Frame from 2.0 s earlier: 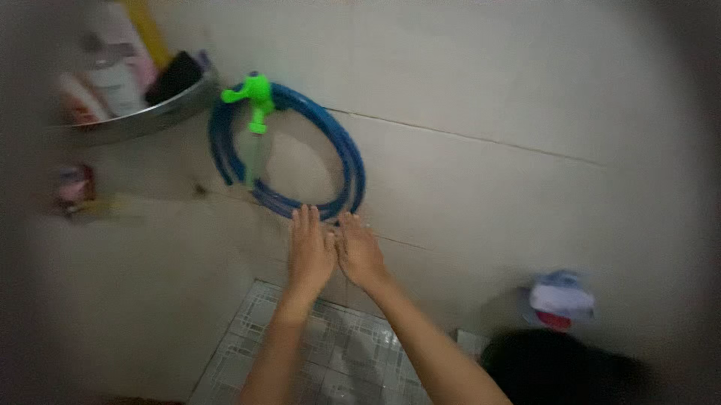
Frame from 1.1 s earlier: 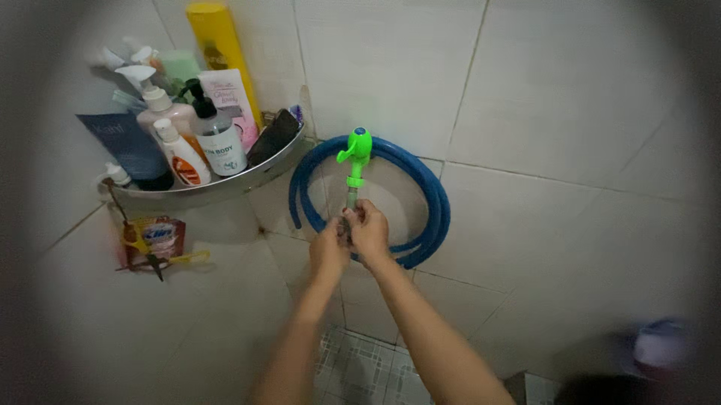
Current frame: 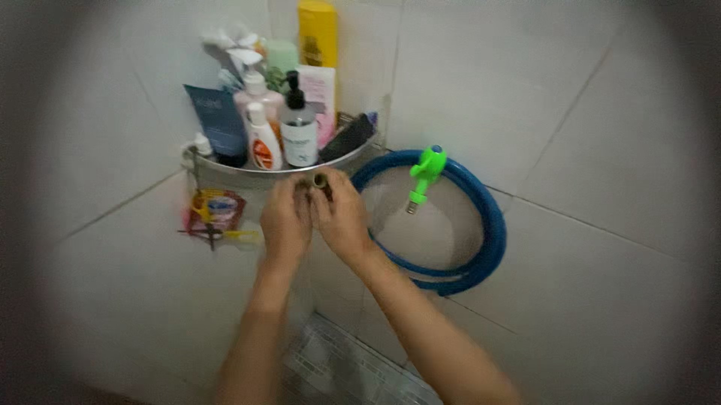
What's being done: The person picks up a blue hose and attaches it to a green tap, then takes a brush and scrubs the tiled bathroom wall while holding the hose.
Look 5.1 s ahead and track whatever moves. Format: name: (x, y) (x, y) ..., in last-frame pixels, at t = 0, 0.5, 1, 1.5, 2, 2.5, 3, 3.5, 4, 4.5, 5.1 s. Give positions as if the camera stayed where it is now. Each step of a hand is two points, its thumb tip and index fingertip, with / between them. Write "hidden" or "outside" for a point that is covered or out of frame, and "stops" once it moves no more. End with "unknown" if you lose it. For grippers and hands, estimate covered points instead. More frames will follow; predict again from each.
blue hose: (482, 197) (482, 197) (482, 197) (482, 197) (490, 187) (495, 183) (499, 174) (556, 140) (478, 369) outside outside
short translucent green tube: (322, 187) (288, 181) (301, 174) stops
left hand: (304, 192)/(301, 180) (273, 180)/(275, 163) (281, 196)/(262, 159) (409, 207)/(409, 170) (440, 173)/(446, 158) (451, 173)/(446, 167) (451, 171)/(455, 154) (487, 140)/(485, 125) (447, 321)/(471, 310) (423, 388)/(439, 376) outside/(431, 367)
right hand: (315, 192)/(318, 172) (270, 178)/(267, 160) (308, 196)/(309, 177) (452, 216)/(462, 204) (493, 198)/(506, 183) (495, 192)/(507, 179) (505, 191)/(515, 177) (581, 241)/(629, 206) outside/(517, 378) outside outside

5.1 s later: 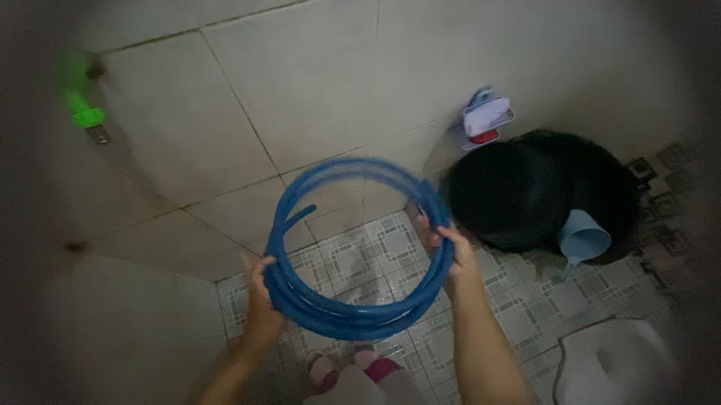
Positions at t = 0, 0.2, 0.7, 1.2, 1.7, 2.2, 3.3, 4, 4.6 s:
blue hose: (360, 322) (363, 333) (358, 316) (329, 259) (291, 273) (240, 305) (89, 266) (42, 260) (72, 271)
left hand: (300, 291)/(279, 259) (270, 285)/(276, 263) (319, 249)/(317, 239) (317, 238)/(297, 217) (279, 242)/(259, 220) (232, 262)/(223, 247) (68, 257)/(75, 250) (87, 245)/(98, 241) (128, 258)/(135, 253)
right hand: (440, 231)/(432, 216) (457, 234)/(449, 202) (424, 205)/(427, 182) (376, 195)/(371, 182) (305, 203)/(301, 189) (245, 219)/(236, 212) (102, 168)/(133, 179) (80, 166)/(105, 178) (68, 169)/(101, 173)

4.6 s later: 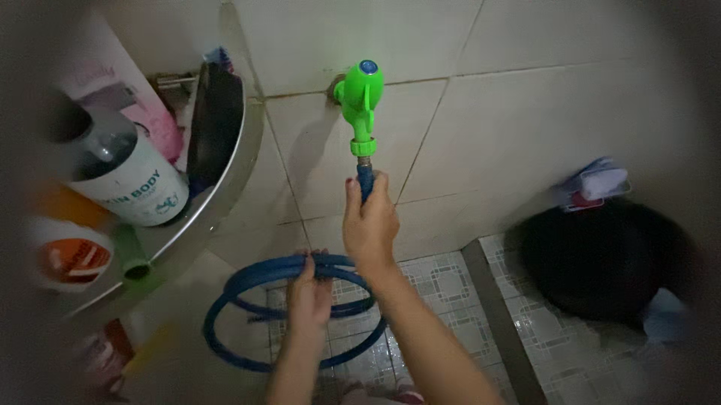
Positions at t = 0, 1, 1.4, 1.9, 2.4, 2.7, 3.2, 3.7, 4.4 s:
blue hose: (293, 268) (373, 291) (416, 288) (457, 320) (474, 318) (512, 359) (516, 352) (496, 387) (504, 392)
left hand: (307, 259)/(311, 255) (333, 279)/(339, 280) (400, 287)/(411, 303) (495, 341)/(495, 333) (522, 342)/(546, 320) (536, 340)/(532, 330) outside/(606, 397) (559, 376)/(540, 360) outside/(580, 403)
right hand: (352, 179)/(366, 186) (424, 312)/(416, 304) (464, 327)/(468, 322) (522, 351)/(526, 337) (548, 367)/(551, 352) outside/(584, 398) outside/(605, 395) (656, 396)/(637, 393) (706, 265)/(675, 265)

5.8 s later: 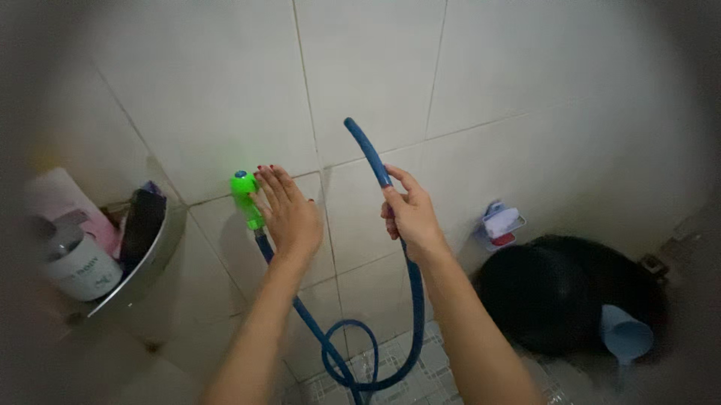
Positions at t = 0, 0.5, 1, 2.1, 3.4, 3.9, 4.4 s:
blue hose: (366, 382) (355, 375) (344, 374) (330, 372) (337, 337) (348, 272) (329, 175)
black scrub brush: (142, 227) (142, 227) (142, 227) (142, 227) (343, 114) (354, 120) (355, 68)
green tap handle: (249, 200) (256, 196) (279, 183) (299, 193) stops
left hand: (311, 199)/(273, 165) (302, 194)/(280, 166) (302, 179)/(294, 184) (328, 197)/(334, 187) (321, 214)/(314, 187) (324, 195)/(309, 166) (315, 149)/(295, 118)
right hand: (385, 188)/(383, 171) (362, 166)/(359, 147) (359, 163)/(356, 144) (317, 188)/(314, 158) (346, 94)/(357, 74) (340, 135)/(336, 124) (330, 78)/(334, 79)

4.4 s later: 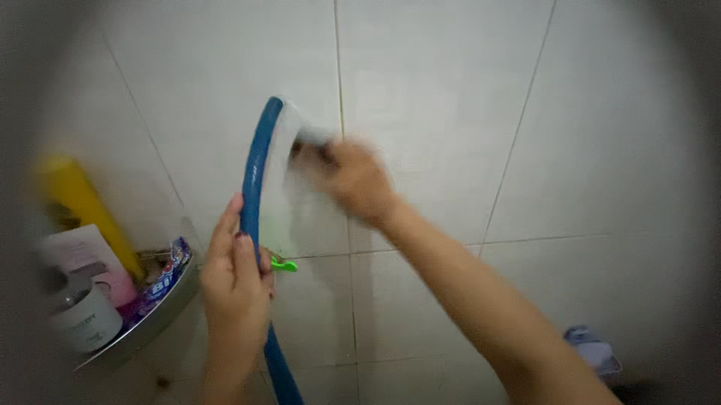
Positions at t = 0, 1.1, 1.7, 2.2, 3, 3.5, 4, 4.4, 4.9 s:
blue hose: (261, 270) (334, 197) (403, 173) (408, 173) (410, 223) (320, 291) (221, 379) outside outside
black scrub brush: (315, 155) (430, 83) (471, 120) (471, 141) (580, 187) (398, 209) (296, 291) (239, 313) (233, 345)
left hand: (246, 239)/(239, 199) (328, 172)/(331, 136) (399, 184)/(400, 150) (406, 185)/(402, 152) (392, 256)/(394, 223) (306, 331)/(305, 297) outside/(205, 382) outside (193, 402)/(180, 385)
right hand: (306, 158)/(317, 158) (416, 99)/(422, 85) (469, 120)/(473, 110) (463, 143)/(458, 141) (551, 183)/(572, 172) (373, 214)/(388, 222) (299, 301)/(284, 294) (256, 321)/(232, 321) (244, 363)/(226, 343)

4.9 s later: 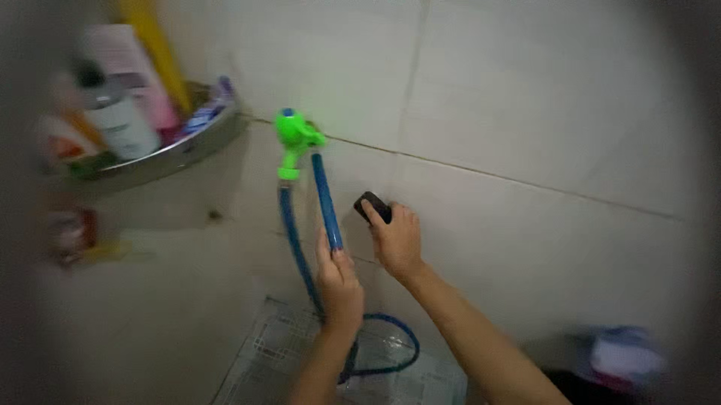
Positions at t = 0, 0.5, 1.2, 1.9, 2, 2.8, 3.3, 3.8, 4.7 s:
blue hose: (321, 276) (412, 290) (637, 306) outside outside outside (659, 340) (556, 363) (399, 402)
black scrub brush: (376, 210) (465, 235) (673, 294) outside outside outside outside (661, 322) (549, 282)
left hand: (338, 247)/(326, 225) (412, 294)/(409, 267) (628, 312)/(638, 277) outside outside outside (668, 343)/(657, 318) (590, 325)/(582, 302) (488, 304)/(483, 282)
right hand: (373, 226)/(364, 202) (451, 247)/(463, 222) (641, 294)/(692, 280) outside outside outside outside (648, 324)/(663, 306) (542, 290)/(549, 270)

